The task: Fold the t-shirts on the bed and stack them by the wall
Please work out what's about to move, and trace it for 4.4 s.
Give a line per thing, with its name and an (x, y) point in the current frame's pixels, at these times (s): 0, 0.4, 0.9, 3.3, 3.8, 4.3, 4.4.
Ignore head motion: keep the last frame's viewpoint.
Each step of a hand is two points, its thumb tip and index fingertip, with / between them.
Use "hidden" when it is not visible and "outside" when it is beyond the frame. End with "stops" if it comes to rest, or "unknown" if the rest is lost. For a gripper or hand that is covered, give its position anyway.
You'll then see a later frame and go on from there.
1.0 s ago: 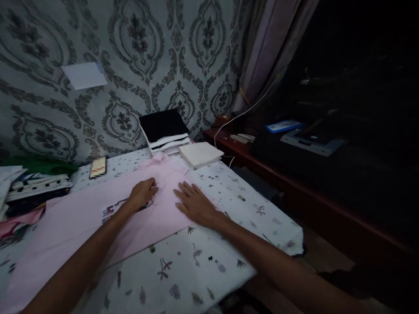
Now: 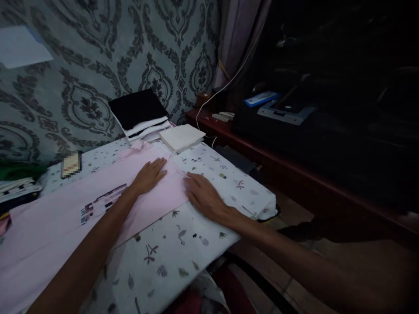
pink t-shirt: (101, 214) (104, 211) (106, 210) (87, 213) (92, 225) (99, 224) (100, 223)
left hand: (166, 171)/(166, 161) (165, 171)/(166, 162) (160, 178)/(162, 168) (22, 211)/(32, 207) unknown
right hand: (187, 190)/(183, 183) (200, 189)/(200, 193) (196, 189)/(196, 183) (138, 133)/(142, 139) (168, 187)/(162, 188) (166, 157)/(166, 154) (165, 155)/(165, 154)

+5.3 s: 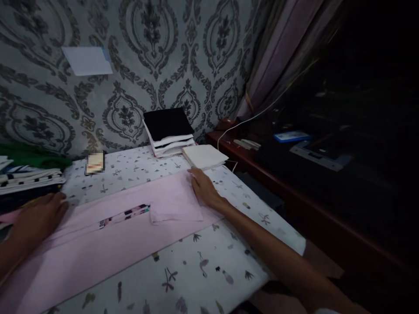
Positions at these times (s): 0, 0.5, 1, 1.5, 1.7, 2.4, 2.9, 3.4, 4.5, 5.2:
pink t-shirt: (121, 229) (121, 228) (130, 216) (128, 216) (127, 216) (124, 230) (124, 230) (124, 230) (128, 226) (135, 221)
left hand: (69, 201)/(68, 201) (185, 198)/(186, 185) (184, 171)/(184, 170) (185, 168)/(185, 171) (185, 169)/(186, 169) (170, 237)/(175, 213) (135, 230)/(141, 218) (138, 230)/(138, 209) (6, 229)/(12, 231) (33, 217)/(33, 213)
right hand: (192, 178)/(186, 172) (214, 171)/(210, 168) (206, 174)/(202, 173) (201, 177)/(193, 175) (198, 176)/(191, 174) (210, 191)/(205, 182) (166, 189)/(165, 182) (140, 201)/(139, 205) (136, 201)/(135, 202) (141, 200)/(140, 190)

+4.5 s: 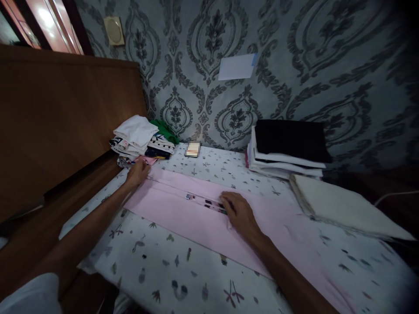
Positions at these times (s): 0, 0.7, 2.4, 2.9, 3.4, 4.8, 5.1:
left hand: (150, 166)/(150, 168) (158, 166)/(158, 164) (165, 179)/(165, 172) (144, 162)/(148, 162) (149, 177)/(152, 179) (153, 166)/(153, 167) (155, 171)/(148, 170)
right hand: (223, 199)/(219, 198) (224, 200)/(224, 191) (251, 224)/(256, 207) (251, 228)/(250, 212) (225, 203)/(221, 204) (165, 202)/(168, 196) (125, 212)/(134, 200)

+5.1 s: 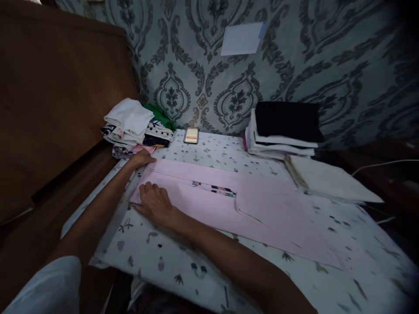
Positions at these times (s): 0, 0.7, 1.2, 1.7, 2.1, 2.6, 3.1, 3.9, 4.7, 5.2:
pink t-shirt: (219, 199) (238, 206) (252, 208) (249, 207) (249, 205) (250, 205) (253, 207) (266, 209) (253, 213) (254, 208)
left hand: (156, 161)/(149, 160) (180, 149)/(176, 147) (240, 178)/(235, 177) (226, 174)/(232, 174) (233, 171)/(227, 171) (240, 173)/(233, 172) (241, 172)/(237, 169) (250, 209)/(237, 204) (223, 199)/(227, 189) (215, 187)/(220, 183)
right hand: (133, 206)/(140, 193) (170, 193)/(169, 189) (238, 228)/(233, 219) (233, 219)/(230, 212) (238, 223)/(230, 207) (241, 218)/(233, 201) (240, 218)/(233, 196) (252, 220)/(254, 216) (241, 188)/(242, 189) (235, 186)/(228, 177)

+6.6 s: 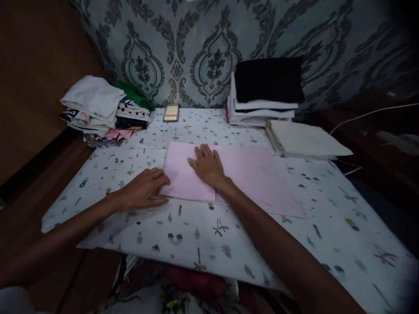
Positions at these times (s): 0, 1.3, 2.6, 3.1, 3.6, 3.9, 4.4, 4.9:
pink t-shirt: (226, 174) (226, 174) (270, 182) (285, 185) (289, 187) stops
left hand: (167, 198)/(167, 187) (185, 157)/(183, 146) (267, 171)/(259, 152) (293, 178)/(279, 157) (287, 179)/(272, 158) (257, 164)/(253, 151) (236, 139)/(232, 132) (226, 211)/(233, 209)

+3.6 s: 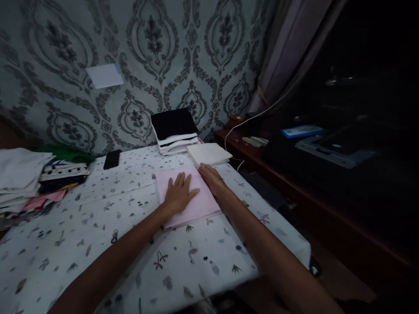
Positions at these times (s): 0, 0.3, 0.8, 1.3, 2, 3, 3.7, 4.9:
pink t-shirt: (188, 197) (188, 197) (188, 197) (188, 197) (177, 197) (181, 195) (183, 195) (177, 198)
left hand: (197, 189)/(189, 176) (180, 184)/(179, 174) (164, 169)/(163, 164) (160, 238)/(168, 232) (154, 237)/(157, 234) (161, 174)/(158, 173) (162, 169)/(161, 171) (154, 213)/(159, 197)

